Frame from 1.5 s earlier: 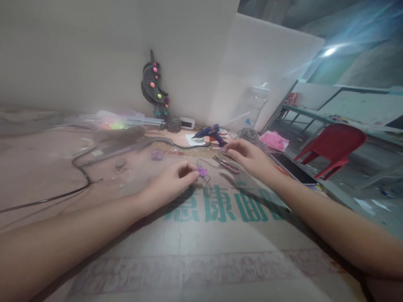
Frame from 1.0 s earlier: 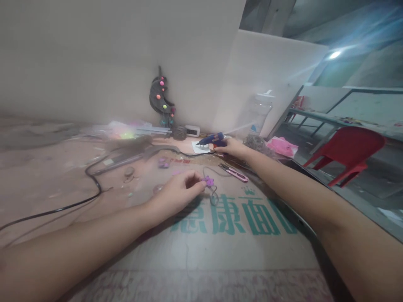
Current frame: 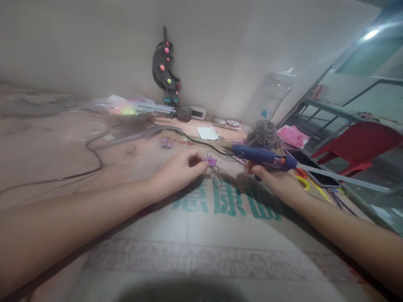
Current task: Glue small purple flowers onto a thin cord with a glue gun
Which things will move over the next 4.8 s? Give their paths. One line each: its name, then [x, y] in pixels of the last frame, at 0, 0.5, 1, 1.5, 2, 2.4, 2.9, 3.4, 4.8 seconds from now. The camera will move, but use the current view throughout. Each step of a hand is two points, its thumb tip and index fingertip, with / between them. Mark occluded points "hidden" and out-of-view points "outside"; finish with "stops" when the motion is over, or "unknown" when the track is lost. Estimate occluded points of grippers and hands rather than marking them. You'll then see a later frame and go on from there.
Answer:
blue hot glue gun: [263, 158] [256, 172] stops
right hand: [248, 164]/[249, 172] [239, 177]/[247, 177] [237, 179]/[246, 179] [236, 180]/[246, 179] [236, 180]/[246, 180] [236, 180]/[247, 180] [237, 180]/[246, 180] [240, 177]/[251, 179] [240, 177]/[252, 178]

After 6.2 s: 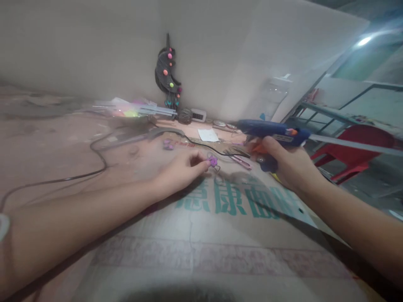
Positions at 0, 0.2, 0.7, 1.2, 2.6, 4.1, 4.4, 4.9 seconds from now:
blue hot glue gun: [272, 136] [239, 124] [221, 126] stops
small purple flower on thin cord: [212, 160] [212, 162] [213, 162] [213, 159] [217, 174] [220, 180] [220, 179] [218, 173]
left hand: [211, 163]/[205, 169] [210, 164]/[205, 169] [211, 164]/[205, 169] [212, 161]/[206, 166] [216, 174]/[212, 180] [215, 181]/[212, 184] [218, 178]/[214, 183] [220, 178]/[211, 185]
right hand: [258, 137]/[250, 148] [230, 132]/[233, 132] [217, 133]/[221, 130] [230, 149]/[234, 151] [224, 170]/[216, 171] [222, 172]/[216, 174] [222, 171]/[217, 173] [220, 168]/[217, 169]

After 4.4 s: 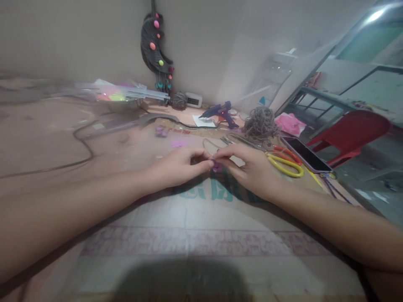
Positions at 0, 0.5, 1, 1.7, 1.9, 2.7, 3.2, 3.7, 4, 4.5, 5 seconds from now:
small purple flower on thin cord: [217, 166] [215, 160] [212, 154] [210, 167] [209, 167] [213, 159] stops
left hand: [215, 165]/[211, 171] [217, 165]/[208, 173] [214, 158]/[209, 166] [210, 165]/[221, 154] [211, 162]/[213, 163] [214, 155]/[207, 166] [214, 158]/[207, 169] [211, 154]/[202, 165] [210, 157]/[206, 162] [212, 157]/[206, 165] [211, 154]/[204, 160]
right hand: [219, 158]/[214, 160] [217, 155]/[214, 156] [217, 154]/[215, 159] [213, 164]/[217, 171] [212, 165]/[217, 172] [217, 157]/[218, 165] [215, 157]/[214, 160] [215, 155]/[217, 160] [216, 155]/[217, 160] [216, 153]/[216, 161] [215, 157]/[217, 161]

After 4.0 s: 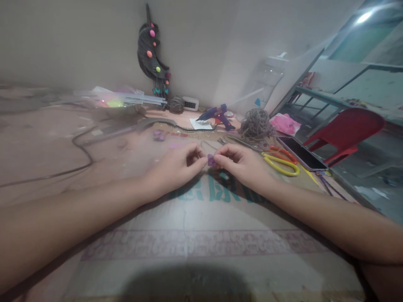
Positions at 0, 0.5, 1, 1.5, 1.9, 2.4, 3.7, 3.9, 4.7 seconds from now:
left hand: [207, 159]/[203, 164] [209, 159]/[204, 167] [208, 156]/[202, 162] [206, 160]/[208, 156] [210, 161]/[206, 168] [209, 156]/[205, 166] [205, 150]/[199, 159] [202, 151]/[197, 160] [211, 161]/[211, 163]

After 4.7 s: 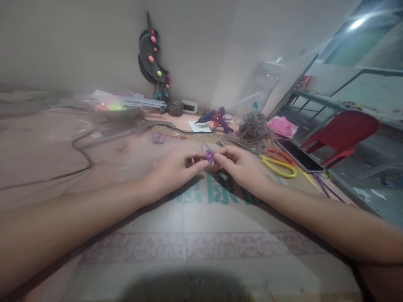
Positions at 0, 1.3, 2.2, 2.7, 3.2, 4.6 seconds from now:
small purple flower on thin cord: [210, 155] [203, 160] [203, 154] [204, 160] [205, 162] [206, 163]
pink thread snips: [222, 144] [225, 146] [223, 157] [222, 158] [221, 161] [223, 157]
left hand: [209, 163]/[210, 165] [201, 159]/[203, 145] [202, 154]/[199, 159] [203, 159]/[199, 165] [203, 162]/[200, 167] [204, 162]/[201, 168]
right hand: [213, 155]/[214, 163] [234, 150]/[224, 147] [226, 159]/[219, 154] [224, 159]/[216, 154] [221, 164]/[216, 155] [225, 159]/[218, 154]

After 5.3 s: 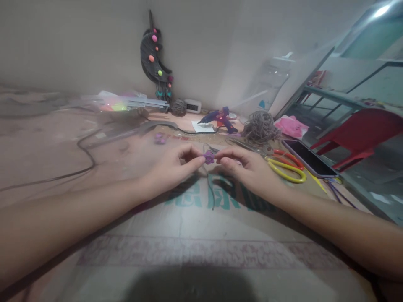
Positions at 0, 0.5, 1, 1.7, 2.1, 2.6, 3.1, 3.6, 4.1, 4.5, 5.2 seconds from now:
small purple flower on thin cord: [209, 157] [212, 172] [210, 164] [211, 163] [212, 166] [210, 171] [210, 169] [210, 167] [210, 164] [210, 170] [212, 164]
pink thread snips: [230, 159] [217, 152] stops
left hand: [207, 159]/[203, 164] [212, 168]/[208, 176] [209, 164]/[203, 172] [210, 164]/[204, 172] [211, 167]/[209, 171] [210, 170]/[207, 176] [209, 164]/[208, 175] [209, 166]/[206, 172] [210, 165]/[204, 173] [211, 166]/[206, 174] [211, 169]/[206, 174]
right hand: [220, 160]/[215, 161] [215, 168]/[215, 173] [221, 166]/[211, 164] [222, 164]/[217, 158] [217, 166]/[216, 171] [213, 171]/[213, 177] [214, 167]/[214, 173] [213, 167]/[212, 172] [212, 169]/[211, 173] [214, 168]/[214, 174] [218, 158]/[220, 164]

